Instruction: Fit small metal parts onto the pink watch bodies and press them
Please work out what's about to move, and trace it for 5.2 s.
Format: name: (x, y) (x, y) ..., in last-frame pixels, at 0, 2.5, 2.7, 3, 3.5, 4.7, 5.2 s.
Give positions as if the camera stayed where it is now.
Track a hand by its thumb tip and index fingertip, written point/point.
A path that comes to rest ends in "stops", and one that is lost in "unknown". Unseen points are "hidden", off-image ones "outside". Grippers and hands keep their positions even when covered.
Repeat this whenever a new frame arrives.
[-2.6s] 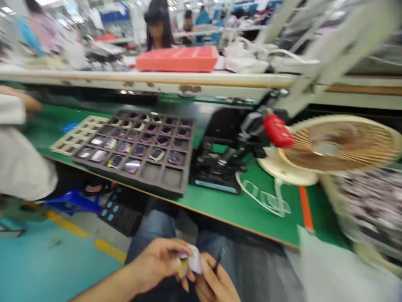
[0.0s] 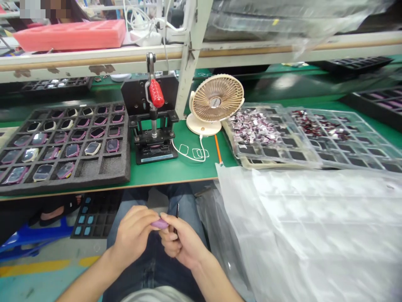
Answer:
black tweezers: hidden hidden hidden (160, 123) (166, 6) (190, 168) (178, 154)
pink watch body: (160, 224) (160, 182) (155, 185) (162, 185) (160, 168) hidden hidden
pink watch body: hidden hidden hidden hidden (152, 142) (179, 157) (149, 162)
pink watch back cover: (160, 223) (159, 181) (154, 184) (161, 184) (159, 167) hidden hidden
red-handled press lever: (156, 93) (156, 93) (156, 93) (159, 99) outside (140, 4) (140, 4)
left hand: (153, 222)/(160, 220) (159, 185)/(163, 180) (155, 189)/(161, 182) (158, 185)/(164, 183) (156, 172)/(162, 170) (149, 152)/(158, 141) (157, 157)/(158, 144)

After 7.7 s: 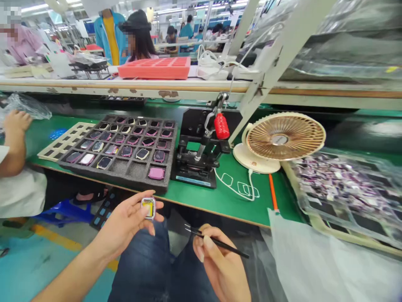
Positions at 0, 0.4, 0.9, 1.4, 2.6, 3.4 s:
black tweezers: (219, 242) (209, 260) (195, 254) (198, 262) (310, 214) hidden
pink watch body: (148, 208) (164, 221) (167, 224) (167, 225) (178, 245) (175, 239)
left hand: (150, 206)/(154, 193) (169, 218)/(169, 206) (171, 222)/(170, 209) (172, 224)/(171, 210) (181, 238)/(183, 236) (176, 239)/(181, 241)
right hand: (206, 237)/(201, 236) (184, 238)/(182, 231) (177, 240)/(174, 230) (178, 242)/(174, 232) (292, 186)/(290, 184) unknown

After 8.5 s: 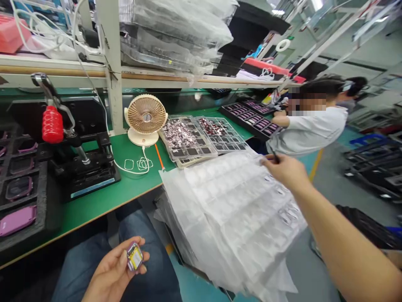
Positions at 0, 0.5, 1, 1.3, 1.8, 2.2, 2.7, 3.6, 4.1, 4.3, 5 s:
black tweezers: (275, 157) (158, 244) (129, 262) (127, 267) (116, 285) (117, 260) (125, 251) (204, 143) (195, 130) (196, 130) (199, 133)
pink watch body: (134, 258) (126, 272) (95, 264) (99, 259) (100, 256) (100, 257) (107, 252) (123, 262) (118, 264) (115, 264) (116, 261)
pink watch back cover: hidden (137, 252) (108, 255) (102, 257) (101, 254) (101, 255) (107, 250) (124, 258) (119, 259) (116, 260) (117, 256)
left hand: (128, 250)/(136, 239) (121, 265)/(133, 249) (89, 268)/(99, 246) (96, 267)/(101, 245) (97, 264)/(102, 242) (95, 254)/(96, 244) (104, 260)/(105, 241) (120, 258)/(125, 248) unknown
right hand: (255, 159)/(260, 166) (143, 247)/(146, 255) (106, 270)/(111, 258) (103, 272)/(101, 263) (111, 265)/(99, 261) (105, 264)/(106, 257) (111, 239)/(120, 256) (199, 147)/(198, 148) (189, 136)/(191, 136) (190, 134)/(192, 134) (194, 136)/(193, 137)

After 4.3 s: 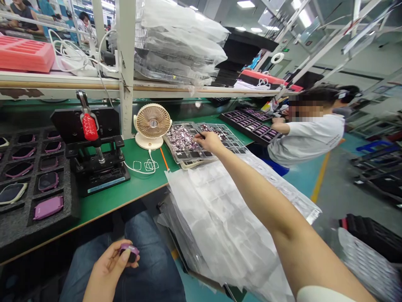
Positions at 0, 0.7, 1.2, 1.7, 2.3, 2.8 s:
black tweezers: (200, 135) (203, 138) (206, 139) (157, 228) (142, 240) (138, 228)
pink watch body: (129, 253) (130, 250) (129, 255) (128, 245) (120, 252) (122, 255)
pink watch back cover: (130, 249) (130, 246) (129, 251) (127, 243) (120, 250) (122, 254)
left hand: (129, 248)/(130, 242) (131, 245)/(131, 241) (128, 249)/(129, 245) (130, 247)/(129, 239) (123, 253)/(126, 246) (121, 254)/(126, 248)
right hand: (195, 139)/(196, 138) (199, 140)/(197, 141) (202, 141)/(202, 143) (144, 231)/(137, 234) (126, 253)/(123, 251) (124, 264)/(123, 240)

